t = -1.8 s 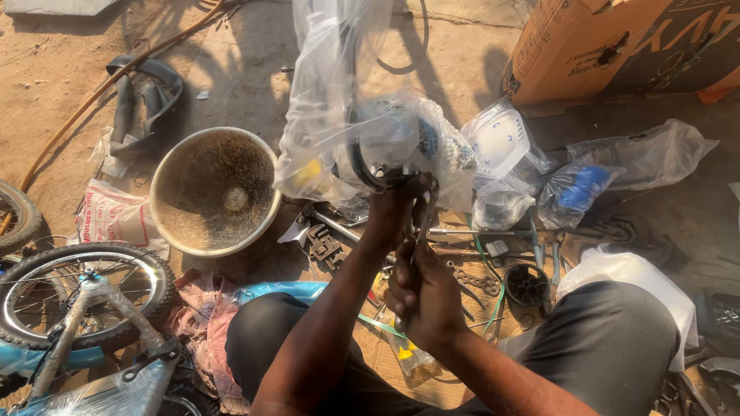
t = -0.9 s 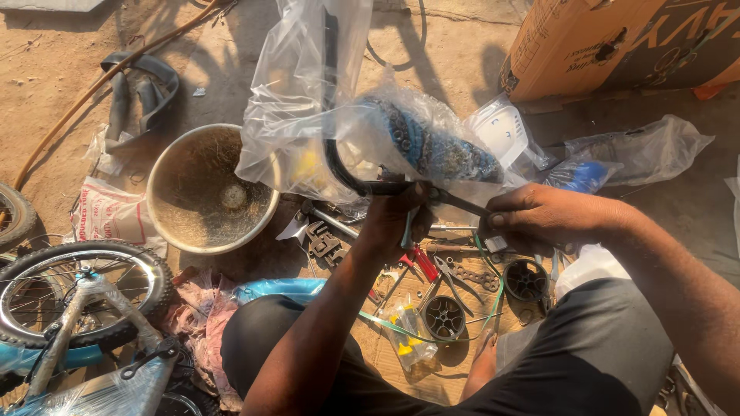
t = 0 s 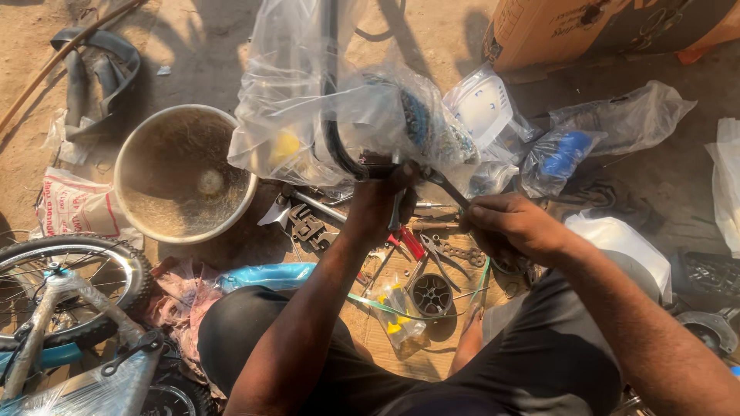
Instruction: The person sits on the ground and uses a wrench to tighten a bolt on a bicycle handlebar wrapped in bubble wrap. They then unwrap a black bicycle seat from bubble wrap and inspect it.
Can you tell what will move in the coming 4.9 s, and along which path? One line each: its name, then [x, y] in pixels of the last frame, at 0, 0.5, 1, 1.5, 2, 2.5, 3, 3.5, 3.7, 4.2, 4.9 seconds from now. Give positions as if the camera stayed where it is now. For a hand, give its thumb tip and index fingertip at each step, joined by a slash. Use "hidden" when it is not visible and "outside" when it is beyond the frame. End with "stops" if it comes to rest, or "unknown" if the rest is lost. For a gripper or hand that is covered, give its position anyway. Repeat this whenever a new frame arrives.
plastic-wrapped blue saddle with black tube backrest: [368, 118] [367, 123] [366, 119] [375, 120] [375, 125] [376, 109] [454, 98] [634, 87] [679, 114] [684, 199] [684, 199]
dark combination wrench: [452, 192] [443, 199] [412, 214] [457, 191] [448, 197] [418, 224] hidden hidden hidden hidden hidden
small silver spanner: [397, 210] [392, 221] [395, 222] [397, 223] [393, 224] hidden hidden hidden [450, 215] [425, 248] hidden
black metal bicycle carrier rack: hidden hidden hidden hidden hidden hidden hidden hidden hidden [609, 77] [538, 124]
long clear plastic bag: [624, 120] [624, 120] [624, 120] [624, 120] [624, 120] [624, 120] [624, 120] [624, 120] [624, 120] [624, 120] [516, 187]
left hand: [411, 164]/[421, 178] [407, 175]/[418, 186] [421, 174]/[413, 182] [418, 179]/[430, 189] [419, 187]/[422, 193] [411, 184]/[401, 163] [424, 167]/[419, 155] [472, 212]/[460, 191] [451, 226]/[439, 208] [434, 251]/[423, 236] [430, 233]/[399, 188]
right hand: [468, 209]/[462, 233] [471, 215]/[461, 230] [413, 240]/[396, 251] [481, 198]/[480, 219] [460, 211]/[461, 224] [415, 237]/[403, 258] [503, 117]/[479, 120] [640, 70]/[640, 63] [639, 94]/[656, 74] [565, 125]/[567, 118] [541, 109]/[525, 112]

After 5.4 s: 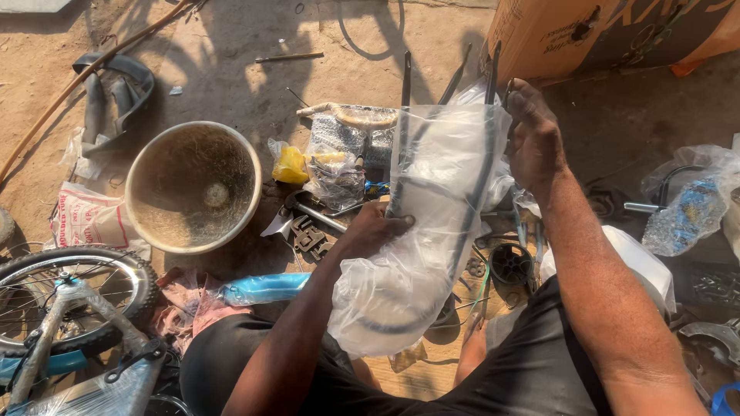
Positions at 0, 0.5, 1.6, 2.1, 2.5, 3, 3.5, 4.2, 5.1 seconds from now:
black metal bicycle carrier rack: [445, 191] [462, 159] [489, 124] [409, 155] [396, 204] [414, 248] stops
long clear plastic bag: [416, 231] [439, 193] [168, 250] [191, 283] stops
bubble-wrapped black and blue seat pad: [353, 139] [353, 139] [353, 139] [353, 139] [353, 139] [353, 139] [252, 63] [238, 302] hidden
left hand: [414, 219]/[406, 227] [387, 230]/[383, 210] [61, 217]/[29, 213] [342, 172]/[333, 167] [332, 157]/[320, 152] [344, 167]/[330, 157] [369, 174]/[352, 167] [315, 177]/[344, 167] [383, 228]/[380, 231]
right hand: [516, 96]/[508, 80] [553, 77]/[548, 98] [592, 77]/[576, 101] [504, 103]/[504, 112] [478, 162]/[500, 154] [409, 149]/[429, 149] [414, 135]/[420, 136] [459, 291]/[451, 281] [418, 241]/[429, 211]

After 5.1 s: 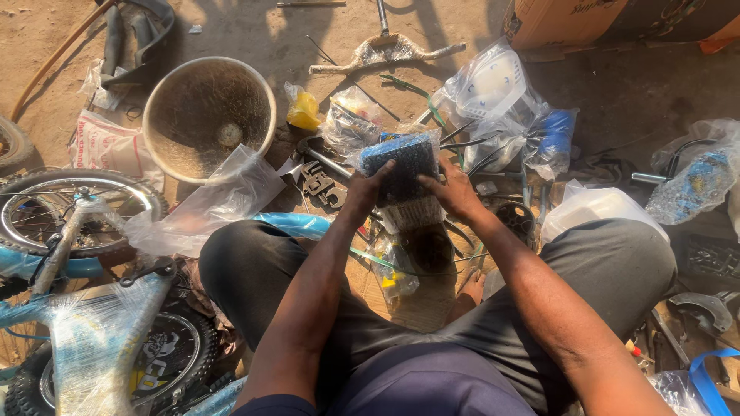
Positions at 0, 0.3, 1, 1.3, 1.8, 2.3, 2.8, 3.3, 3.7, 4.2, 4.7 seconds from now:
bubble-wrapped black and blue seat pad: [402, 176] [417, 174] [428, 267] [436, 284] [428, 274] [415, 176] [414, 154] [417, 154] [418, 152] [420, 165] [419, 172]
left hand: [390, 164]/[386, 172] [400, 165]/[391, 187] [396, 230]/[408, 237] [401, 240]/[417, 249] [399, 237]/[411, 243] [388, 139]/[401, 154] [391, 123]/[394, 142] [395, 124]/[389, 143] [394, 123]/[388, 142] [402, 128]/[409, 144] [408, 132]/[411, 147]
right hand: [420, 178]/[433, 156] [439, 171]/[436, 157] [460, 237]/[464, 215] [495, 281]/[444, 271] [468, 265]/[457, 256] [454, 162]/[451, 161] [434, 141]/[441, 137] [440, 145]/[434, 136] [443, 141]/[433, 133] [426, 163]/[408, 151] [417, 156]/[421, 150]

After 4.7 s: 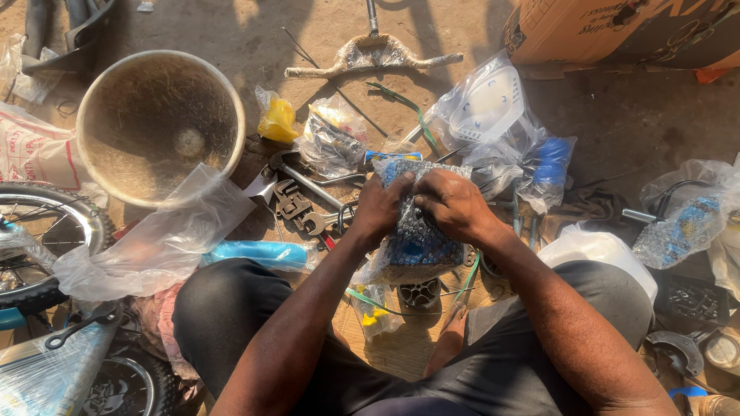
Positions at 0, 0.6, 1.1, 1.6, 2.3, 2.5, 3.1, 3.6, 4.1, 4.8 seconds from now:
bubble-wrapped black and blue seat pad: [419, 220] [419, 211] [419, 212] [418, 211] [419, 211] [420, 208] [406, 190] [396, 193] [396, 185] [405, 186]
left hand: [407, 172]/[408, 185] [401, 167]/[404, 187] [402, 167]/[408, 186] [401, 165]/[397, 182] [401, 168]/[393, 183] [396, 161]/[380, 178] [318, 141]/[375, 135] [369, 158]/[370, 178] [374, 158]/[372, 173] [386, 156]/[384, 171]
right hand: [417, 202]/[421, 194] [415, 210]/[415, 199] [416, 213]/[410, 212] [416, 205]/[414, 191] [411, 207]/[417, 199] [450, 173]/[441, 171] [453, 195]/[434, 186] [418, 199]/[422, 180] [400, 206]/[401, 205] [405, 206]/[400, 197]

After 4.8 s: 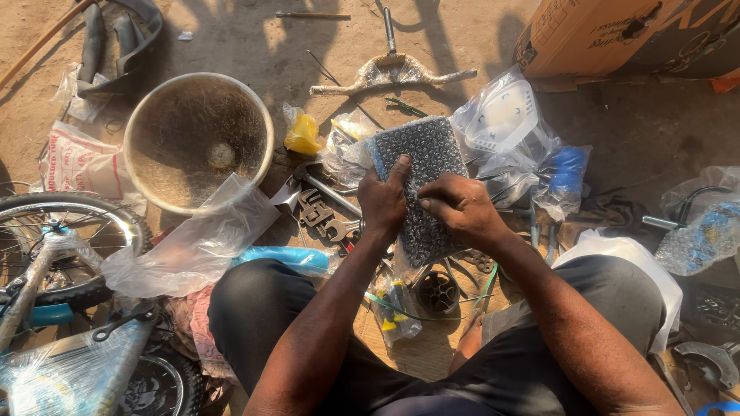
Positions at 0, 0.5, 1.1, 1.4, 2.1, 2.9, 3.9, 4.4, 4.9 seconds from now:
left hand: [405, 159]/[403, 174] [396, 158]/[393, 176] [403, 160]/[399, 173] [405, 160]/[402, 175] [401, 160]/[402, 172] [386, 154]/[385, 178] [394, 160]/[391, 175] [397, 161]/[396, 168] [397, 160]/[396, 168]
right hand: [423, 205]/[418, 197] [414, 224]/[410, 214] [431, 223]/[409, 197] [424, 215]/[410, 194] [440, 180]/[436, 177] [443, 183]/[445, 179] [461, 204]/[441, 185] [462, 206]/[439, 186] [461, 203]/[443, 175]

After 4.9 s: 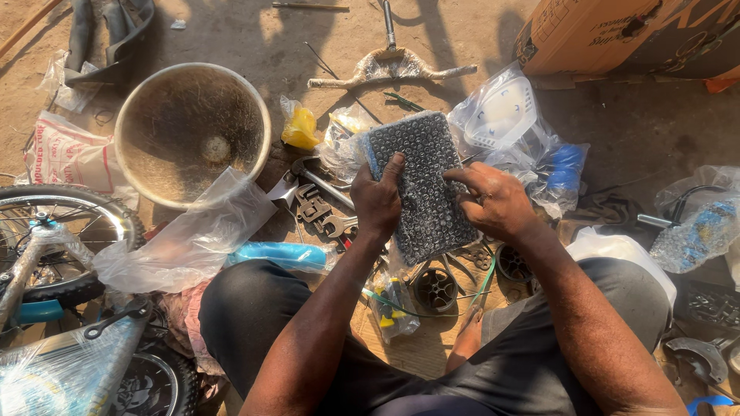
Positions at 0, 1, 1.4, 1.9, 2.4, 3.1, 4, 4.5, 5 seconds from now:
black metal bicycle carrier rack: [483, 187] [483, 187] [452, 221] [430, 231] [467, 207] [419, 151] [395, 183] [396, 185] [386, 183]
bubble-wrapped black and blue seat pad: [421, 185] [419, 184] [380, 147] [364, 150] [339, 156] [391, 162] [394, 172] [393, 174] [385, 171]
left hand: [399, 161]/[398, 169] [391, 156]/[390, 167] [338, 132]/[344, 142] [320, 129]/[330, 142] [296, 138]/[303, 146] [357, 147]/[358, 144] [328, 159]/[356, 139] [329, 156]/[365, 143] [333, 156]/[363, 144]
right hand: [464, 204]/[445, 176] [499, 163]/[491, 154] [477, 216]/[472, 204] [459, 228]/[458, 225] [464, 203]/[484, 198] [487, 182]/[481, 174] [449, 181]/[448, 156] [453, 178]/[455, 158] [440, 180]/[444, 158]

